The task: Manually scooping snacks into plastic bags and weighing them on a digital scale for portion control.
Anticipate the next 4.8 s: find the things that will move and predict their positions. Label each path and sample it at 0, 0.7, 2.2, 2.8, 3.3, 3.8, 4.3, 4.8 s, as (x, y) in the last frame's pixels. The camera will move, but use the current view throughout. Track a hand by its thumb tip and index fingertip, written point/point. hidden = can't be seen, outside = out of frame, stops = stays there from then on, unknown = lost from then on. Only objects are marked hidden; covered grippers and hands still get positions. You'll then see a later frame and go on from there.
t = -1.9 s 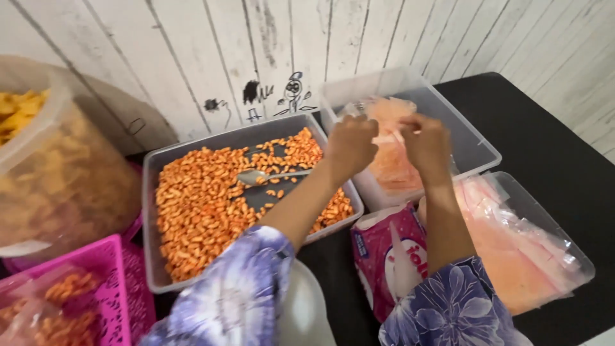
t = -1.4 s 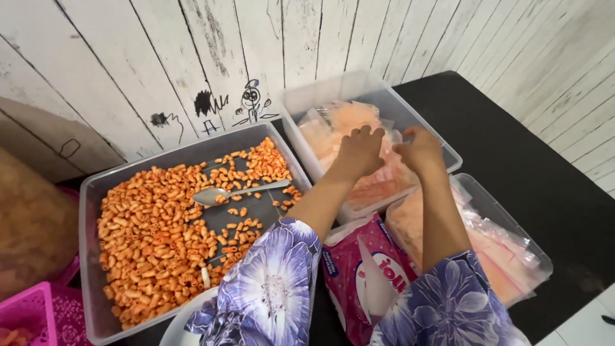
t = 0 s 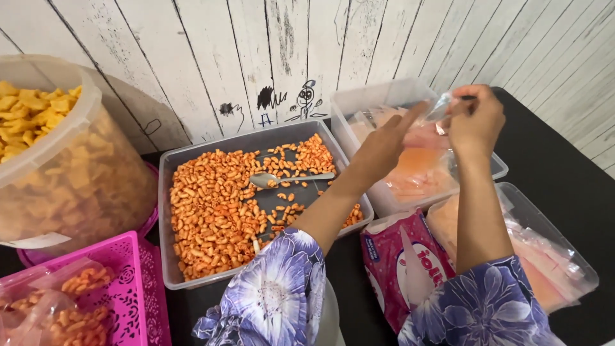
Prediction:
metal spoon: (290, 179) (290, 179) hidden hidden (274, 186) (264, 197) (254, 210) (291, 184)
small clear zip bag: (430, 120) (374, 111) (272, 198) (276, 195) (254, 186) (232, 181) (233, 182) (230, 186)
left hand: (402, 148)/(423, 105) (347, 114)/(349, 95) (270, 200)/(264, 187) (282, 211)/(269, 175) (268, 197)/(252, 170) (254, 185)/(228, 163) (252, 186)/(226, 163) (241, 183)/(225, 167)
right hand: (459, 103)/(453, 98) (394, 95)/(399, 92) (278, 193)/(287, 189) (290, 187)/(290, 183) (289, 176)/(299, 162) (318, 181)/(316, 178) (277, 192)/(276, 192) (318, 160)/(317, 154)

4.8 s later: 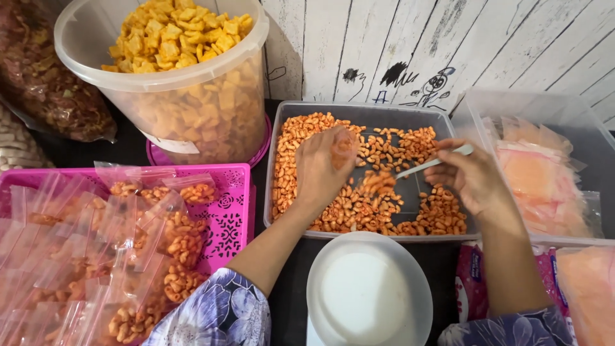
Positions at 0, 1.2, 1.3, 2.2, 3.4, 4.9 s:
metal spoon: (415, 169) (401, 144) (439, 128) (435, 141) (407, 161) (403, 176)
small clear zip bag: (343, 151) (356, 163) (353, 158) (353, 156) (359, 158) (372, 175)
left hand: (355, 152)/(346, 130) (371, 179)/(361, 143) (369, 170)/(355, 137) (359, 161)/(356, 134) (373, 156)/(362, 123) (387, 162)/(386, 151)
right hand: (439, 154)/(438, 148) (419, 126)/(414, 114) (468, 107)/(466, 98) (468, 119)/(468, 112) (434, 142)/(438, 132) (383, 153)/(387, 150)

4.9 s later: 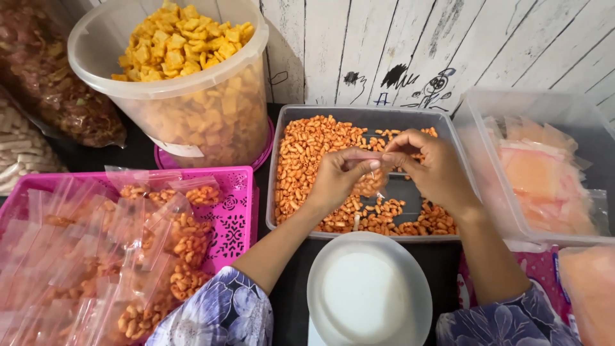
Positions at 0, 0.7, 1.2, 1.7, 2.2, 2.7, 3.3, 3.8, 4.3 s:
small clear zip bag: (371, 176) (386, 189) (370, 242) (371, 236) (375, 237) (373, 240) (372, 241) (367, 250) (233, 254)
left hand: (385, 163)/(385, 152) (395, 173)/(390, 160) (366, 230)/(368, 212) (370, 226)/(370, 197) (376, 227)/(375, 200) (366, 220)/(372, 198) (364, 218)/(369, 197) (373, 241)/(380, 231) (224, 245)/(218, 230)
right hand: (381, 154)/(385, 151) (397, 182)/(401, 165) (372, 232)/(376, 216) (377, 224)/(378, 198) (380, 227)/(380, 201) (381, 229)/(381, 202) (379, 229)/(379, 203) (377, 239)/(379, 223) (237, 231)/(233, 218)

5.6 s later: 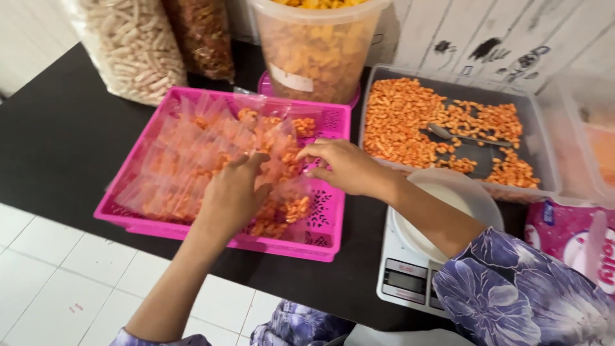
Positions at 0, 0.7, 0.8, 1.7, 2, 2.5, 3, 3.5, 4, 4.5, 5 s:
small clear zip bag: hidden hidden hidden hidden hidden outside outside outside (597, 107) (460, 131) (461, 141)
left hand: (266, 186)/(269, 161) (437, 133)/(438, 116) (469, 131)/(472, 113) (585, 158)/(587, 138) (585, 144)/(595, 135) outside outside outside (592, 92)/(605, 75) (469, 124)/(470, 104) (471, 133)/(474, 111)
right hand: (307, 173)/(299, 161) (473, 137)/(473, 124) (503, 137)/(505, 126) outside (614, 170)/outside outside outside outside outside (472, 128)/(479, 110) (473, 124)/(475, 118)

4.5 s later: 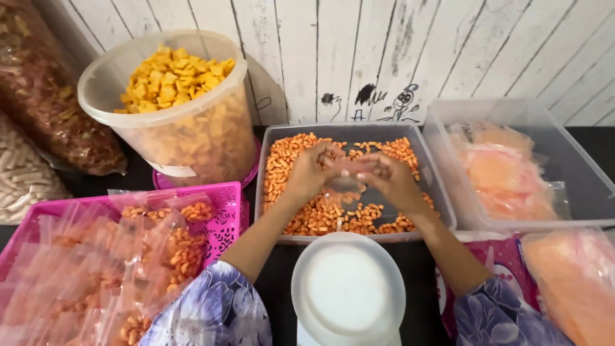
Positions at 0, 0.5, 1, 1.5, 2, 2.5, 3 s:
small clear zip bag: (346, 183) (350, 192) (351, 185) (348, 184) (353, 181) (344, 173) (345, 163)
left hand: (350, 175)/(347, 155) (356, 183)/(354, 161) (354, 187)/(352, 168) (350, 182)/(348, 161) (358, 172)/(351, 170) (341, 168)/(342, 169) (356, 178)/(343, 148)
right hand: (356, 178)/(358, 158) (356, 174)/(356, 168) (355, 177)/(354, 165) (358, 177)/(358, 178) (357, 174)/(362, 179) (342, 166)/(353, 171) (360, 160)/(369, 159)

